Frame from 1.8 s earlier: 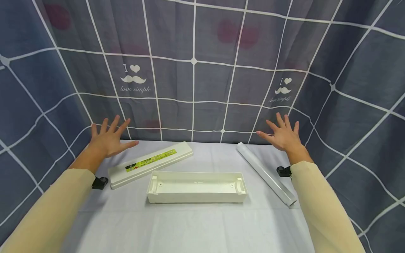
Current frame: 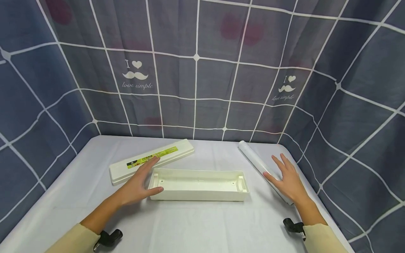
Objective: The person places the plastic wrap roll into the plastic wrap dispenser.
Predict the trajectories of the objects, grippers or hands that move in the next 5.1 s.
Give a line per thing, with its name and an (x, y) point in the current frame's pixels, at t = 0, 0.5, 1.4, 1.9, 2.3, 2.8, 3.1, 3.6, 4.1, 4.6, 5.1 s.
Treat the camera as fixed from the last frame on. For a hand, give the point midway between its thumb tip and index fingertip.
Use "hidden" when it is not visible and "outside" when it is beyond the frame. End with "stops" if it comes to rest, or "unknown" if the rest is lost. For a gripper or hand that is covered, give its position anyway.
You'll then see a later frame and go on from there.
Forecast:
plastic wrap roll: (265, 171) (265, 171) (265, 171) (267, 173) (267, 172) (266, 172) (265, 172) (263, 169) (259, 168) (253, 164) (246, 161)
left hand: (158, 174) (158, 182) (156, 183) (155, 184) stops
right hand: (269, 166) (272, 173) (272, 177) (271, 178) (272, 179) (271, 179) (271, 178) (269, 176) (265, 174) (261, 171) (256, 168)

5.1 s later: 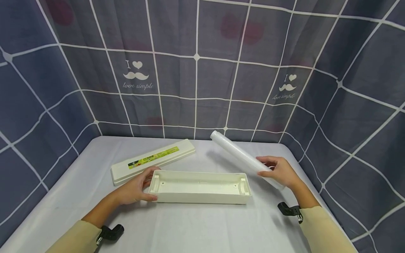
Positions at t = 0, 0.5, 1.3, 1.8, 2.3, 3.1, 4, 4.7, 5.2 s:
plastic wrap roll: (247, 160) (237, 157) (224, 160) (216, 162) (209, 167) (200, 178) (199, 183) stops
right hand: (257, 168) (249, 167) (237, 167) (231, 170) (225, 174) (218, 181) (215, 186) stops

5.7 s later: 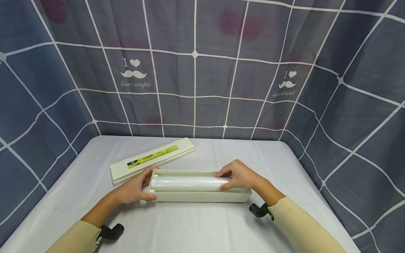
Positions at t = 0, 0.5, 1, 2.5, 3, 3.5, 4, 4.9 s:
left hand: (156, 187) (155, 186) (156, 186) (156, 186) (155, 185) (155, 184) (150, 184) (116, 169)
right hand: (215, 186) (216, 187) (216, 187) (235, 178) (244, 176) (246, 176) (243, 180) (242, 184)

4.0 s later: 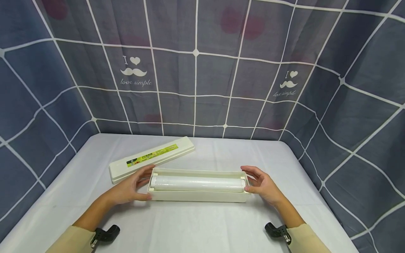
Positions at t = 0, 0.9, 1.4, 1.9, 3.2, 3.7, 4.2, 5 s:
left hand: (150, 183) (116, 168) (110, 171) (109, 169) (116, 172) stops

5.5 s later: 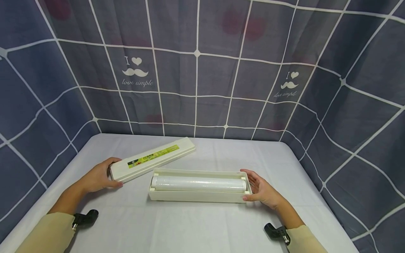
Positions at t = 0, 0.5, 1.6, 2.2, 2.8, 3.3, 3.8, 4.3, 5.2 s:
white dispenser lid with green label: (153, 158) (153, 158) (156, 153) (161, 151) (167, 149) (174, 151) (179, 155) (186, 159) (192, 166)
left hand: (120, 174) (119, 174) (120, 169) (124, 166) (128, 165) (134, 166) (139, 168) (144, 172) (149, 174)
right hand: (242, 186) (241, 186) (242, 186) (242, 185) (241, 181) (237, 170) (234, 161) (232, 155) (230, 162)

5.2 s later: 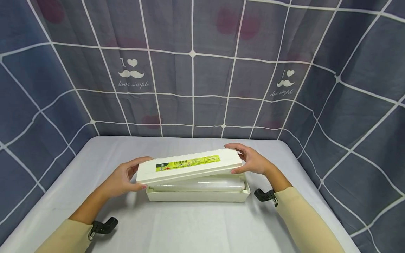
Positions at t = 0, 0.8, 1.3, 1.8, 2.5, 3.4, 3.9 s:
white dispenser lid with green label: (189, 166) (192, 164) (195, 166) (197, 170) (198, 174) (198, 177) (198, 178)
left hand: (146, 175) (148, 167) (152, 167) (154, 171) (156, 176) (155, 179) (155, 180)
right hand: (227, 161) (231, 163) (235, 168) (236, 173) (236, 178) (236, 181) (237, 181)

